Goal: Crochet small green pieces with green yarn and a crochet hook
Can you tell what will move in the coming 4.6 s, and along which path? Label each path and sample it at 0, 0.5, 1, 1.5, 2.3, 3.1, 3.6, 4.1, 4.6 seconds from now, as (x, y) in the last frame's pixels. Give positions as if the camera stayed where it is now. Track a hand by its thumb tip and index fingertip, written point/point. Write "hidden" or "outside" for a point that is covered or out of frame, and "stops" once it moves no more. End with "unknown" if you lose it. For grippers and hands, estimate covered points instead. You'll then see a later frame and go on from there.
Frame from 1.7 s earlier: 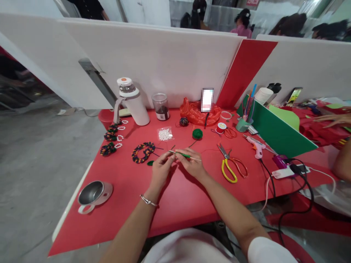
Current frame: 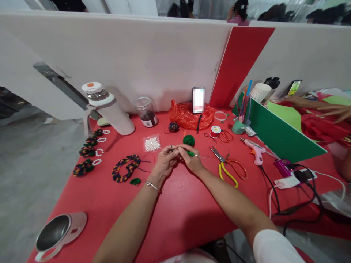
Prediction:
green-handled crochet hook: (190, 153) (189, 153) (189, 153) (193, 151) (175, 150) (173, 170) (178, 175) (191, 171) (193, 177)
small green crochet piece with yarn strand: (175, 148) (175, 147) (175, 147) (175, 147) (150, 142) (156, 147) (158, 151) (161, 159) (160, 162)
left hand: (179, 152)/(176, 149) (179, 151)/(176, 148) (178, 150)/(177, 145) (179, 150)/(176, 140) (150, 143)/(149, 131) (157, 148)/(158, 133) (159, 155)/(161, 137) (161, 160)/(164, 143) (160, 164)/(164, 148)
right hand: (180, 148)/(176, 148) (180, 148)/(175, 147) (179, 148)/(182, 152) (179, 143)/(181, 152) (158, 140)/(155, 146) (161, 156)/(151, 151) (164, 164)/(159, 153) (173, 172)/(167, 160) (175, 181)/(168, 168)

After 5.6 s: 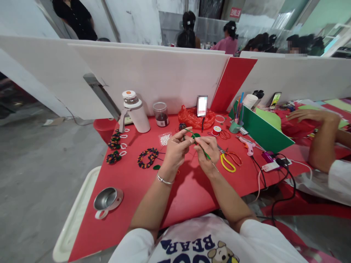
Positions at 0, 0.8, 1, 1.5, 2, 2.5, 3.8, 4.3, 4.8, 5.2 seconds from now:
green-handled crochet hook: (206, 154) (220, 150) (217, 151) (212, 152) (220, 151) (208, 155) (213, 153) (222, 152) (218, 151) (215, 150)
small green crochet piece with yarn strand: (194, 138) (190, 148) (196, 144) (195, 142) (190, 148) (197, 142) (197, 143) (190, 151) (196, 143) (197, 141)
left hand: (196, 140)/(193, 129) (192, 149)/(195, 140) (198, 145)/(197, 134) (195, 147)/(197, 136) (191, 151)/(196, 143) (200, 145)/(199, 132) (199, 148)/(202, 136) (191, 154)/(197, 144) (197, 147)/(200, 133) (200, 145)/(199, 134)
right hand: (196, 147)/(194, 140) (207, 153)/(201, 150) unknown

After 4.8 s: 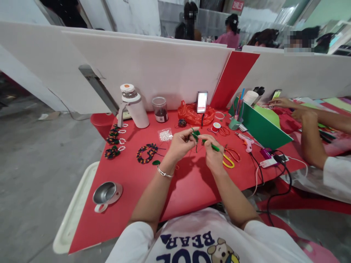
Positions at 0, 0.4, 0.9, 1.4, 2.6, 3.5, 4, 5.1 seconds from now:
green-handled crochet hook: (218, 146) (215, 145) (206, 152) (216, 153) (214, 153) (213, 154) (225, 153) (224, 150)
left hand: (198, 143)/(200, 129) (201, 140)/(200, 129) (201, 138)/(197, 128) (197, 142)/(197, 135) (201, 142)/(201, 133) (206, 141)/(203, 130) (200, 148)/(203, 140) (197, 152)/(201, 143)

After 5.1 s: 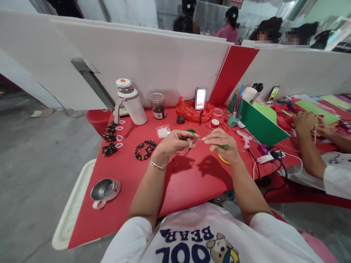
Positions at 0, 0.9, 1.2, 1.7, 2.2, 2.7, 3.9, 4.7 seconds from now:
green-handled crochet hook: (222, 146) (218, 147) (226, 147) (218, 148) (217, 149) (215, 150) (216, 138) (217, 138)
small green crochet piece with yarn strand: (194, 141) (199, 139) (198, 142) (202, 138) (202, 137) (201, 136) (198, 139) (197, 140)
left hand: (195, 148)/(200, 139) (201, 144)/(204, 132) (196, 150)/(202, 140) (204, 145)/(207, 135) (206, 141)/(205, 131) (206, 137)/(202, 133) (198, 141)/(199, 137) (197, 141)/(198, 138)
right hand: (209, 151)/(204, 144) (205, 147)/(201, 139) (212, 152)/(208, 145) (209, 145)/(205, 138) (207, 145)/(204, 138) (206, 145)/(202, 138) (224, 133)/(210, 138) (220, 135)/(209, 140)

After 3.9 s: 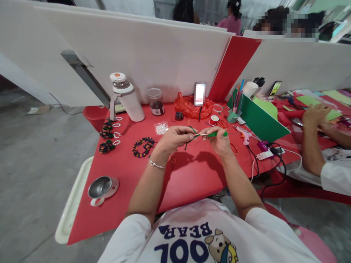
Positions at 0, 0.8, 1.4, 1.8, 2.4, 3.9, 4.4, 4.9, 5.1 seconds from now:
green-handled crochet hook: (214, 134) (215, 135) (216, 134) (215, 134) (211, 147) (222, 144) (223, 142) (215, 138) (213, 136)
left hand: (196, 138)/(197, 134) (194, 138)/(196, 135) (195, 138)/(196, 135) (195, 138)/(197, 135) (198, 134)/(197, 127) (193, 139)/(196, 136) (196, 140)/(198, 133) (197, 136)/(196, 128) (197, 135)/(196, 125)
right hand: (222, 130)/(208, 135) (219, 131)/(207, 137) (219, 130)/(207, 135) (217, 132)/(205, 136) (199, 146)/(195, 138) (211, 145)/(202, 143) (214, 142)/(204, 141) (217, 133)/(205, 138) (216, 127)/(205, 134)

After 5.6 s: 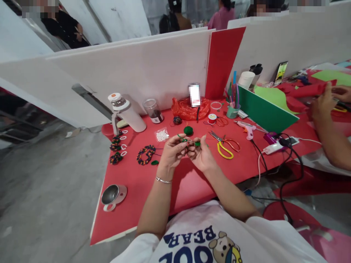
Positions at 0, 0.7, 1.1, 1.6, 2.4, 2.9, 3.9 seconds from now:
green-handled crochet hook: (198, 145) (203, 151) (201, 158) (192, 160) (196, 162) (197, 161) (199, 159)
left hand: (188, 144)/(184, 136) (190, 144)/(185, 142) (186, 145)/(184, 142) (181, 145)/(179, 140) (181, 146)/(180, 146) (180, 146)/(182, 146) (184, 147)/(182, 147)
right hand: (201, 131)/(195, 140) (202, 145)/(194, 145) (190, 155)/(186, 149) (183, 157)/(179, 151) (185, 158)/(180, 152) (185, 158)/(181, 153) (188, 156)/(183, 152)

